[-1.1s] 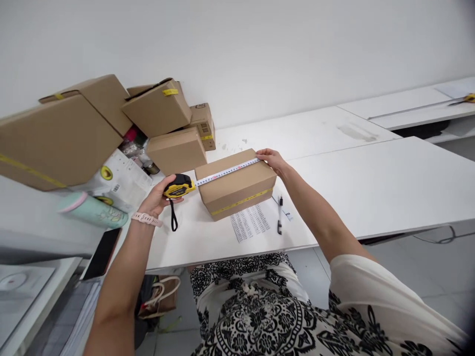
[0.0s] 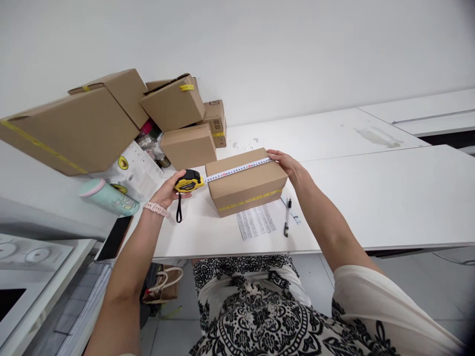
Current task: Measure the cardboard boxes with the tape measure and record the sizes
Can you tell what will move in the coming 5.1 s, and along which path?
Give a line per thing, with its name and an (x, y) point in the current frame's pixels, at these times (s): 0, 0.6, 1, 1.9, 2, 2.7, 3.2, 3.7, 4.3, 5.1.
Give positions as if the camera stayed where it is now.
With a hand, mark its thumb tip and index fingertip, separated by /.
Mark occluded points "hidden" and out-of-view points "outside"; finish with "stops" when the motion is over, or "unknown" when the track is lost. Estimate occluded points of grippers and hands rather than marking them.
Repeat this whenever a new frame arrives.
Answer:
yellow and black tape measure: (188, 182) (188, 182) (191, 186) (280, 229) (281, 230) (283, 230) (260, 238) (209, 219) (202, 201) (279, 237)
left hand: (187, 171)/(191, 176) (187, 172)/(191, 176) (189, 180)/(195, 180) (275, 217)/(282, 215) (276, 218)/(282, 216) (280, 221)/(284, 217) (255, 242)/(254, 213) (204, 222)/(205, 199) (197, 201)/(199, 182) (275, 225)/(280, 220)
right hand: (268, 156)/(268, 152) (267, 156)/(268, 152) (275, 137)/(281, 144) (240, 154)/(243, 156) (240, 154)/(242, 156) (240, 155)/(242, 155) (264, 125)/(258, 128) (288, 170)/(276, 169) (270, 158)/(272, 153) (237, 146)/(237, 149)

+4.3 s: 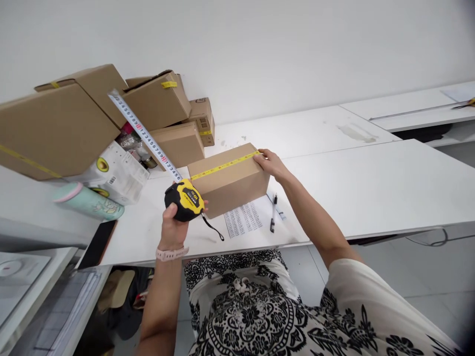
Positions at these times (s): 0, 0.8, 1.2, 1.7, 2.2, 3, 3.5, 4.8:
brown cardboard box with yellow tape: (229, 179) (223, 181) (223, 181) (223, 181) (223, 181) (207, 182) stops
yellow and black tape measure: (184, 201) (260, 233) (269, 239) (270, 239) (160, 219) (164, 222) (172, 188) (185, 180)
left hand: (177, 202)/(181, 182) (254, 221)/(262, 216) (263, 227)/(270, 220) (264, 226)/(271, 220) (141, 222)/(159, 199) (156, 225)/(165, 209) (180, 202)/(166, 169) (260, 246)/(258, 230)
right hand: (255, 156)/(257, 151) (222, 145)/(223, 148) (224, 151)/(224, 153) (223, 152)/(224, 153) (261, 136)/(258, 148) (238, 197)/(244, 175) (276, 198)/(276, 195) (264, 221)/(266, 221)

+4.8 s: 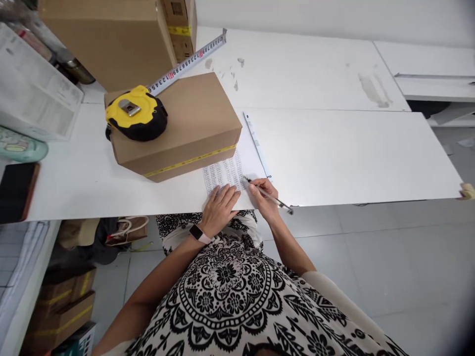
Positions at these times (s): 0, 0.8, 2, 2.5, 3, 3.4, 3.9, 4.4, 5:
right hand: (250, 186)/(251, 185) (246, 188)/(249, 185) (245, 188)/(251, 195) stops

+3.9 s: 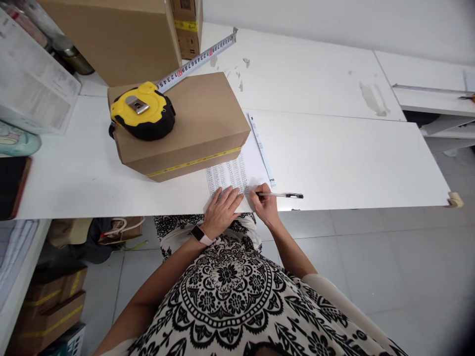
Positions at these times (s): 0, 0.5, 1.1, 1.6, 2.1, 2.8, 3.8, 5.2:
black and clear pen: (276, 195) (275, 194) (274, 194) (277, 194) (275, 193) (276, 194) (275, 194) (258, 193)
right hand: (251, 190)/(257, 197) (250, 190)/(256, 198) (251, 191)/(256, 198) (252, 190)/(258, 197) (252, 190)/(258, 197) (251, 190)/(258, 196) (252, 190)/(258, 196) (260, 181)/(260, 173)

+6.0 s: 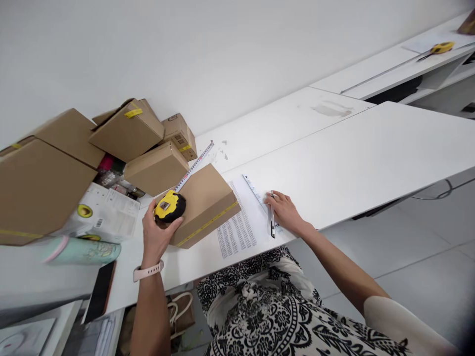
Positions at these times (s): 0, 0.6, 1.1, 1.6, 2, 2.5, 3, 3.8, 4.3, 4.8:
yellow and black tape measure: (170, 208) (163, 208) (139, 242) (133, 232) (134, 228) (135, 233) (135, 235) (135, 235) (130, 241) (209, 269)
black and clear pen: (272, 219) (261, 216) stops
left hand: (182, 216)/(156, 200) (175, 213)/(153, 203) (127, 242)/(131, 234) (121, 225)/(133, 224) (123, 221)/(134, 220) (122, 227)/(135, 226) (122, 228)/(135, 226) (123, 231)/(135, 228) (113, 238)/(127, 230) (200, 280)/(212, 247)
right hand: (271, 205)/(263, 204) (266, 200)/(258, 193) (264, 190)/(261, 183) (234, 170)/(228, 169) (220, 176)/(214, 171) (218, 182)/(213, 177) (220, 179)/(213, 167) (217, 184)/(216, 173) (214, 177)/(212, 164) (189, 172)/(183, 172)

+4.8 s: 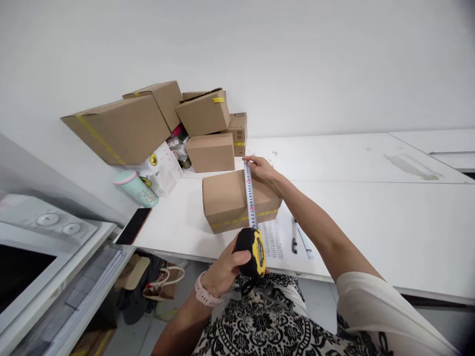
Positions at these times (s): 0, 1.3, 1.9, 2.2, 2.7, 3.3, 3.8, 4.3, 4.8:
yellow and black tape measure: (251, 252) (269, 252) (193, 241) (191, 229) (202, 216) (250, 272) (268, 292) (264, 254) (260, 241)
left hand: (252, 256)/(259, 236) (273, 247)/(272, 237) (184, 245)/(192, 224) (183, 235)/(194, 212) (192, 217)/(206, 196) (242, 265)/(260, 248) (266, 294)/(269, 247) (263, 252)/(263, 219) (255, 236)/(258, 212)
right hand: (248, 164)/(241, 161) (242, 171)/(242, 173) (283, 180)/(272, 184) (282, 185)/(271, 177) (274, 181)/(276, 167) (247, 167)/(246, 171) (245, 173)/(249, 176) (246, 171)/(252, 177) (247, 171)/(254, 177)

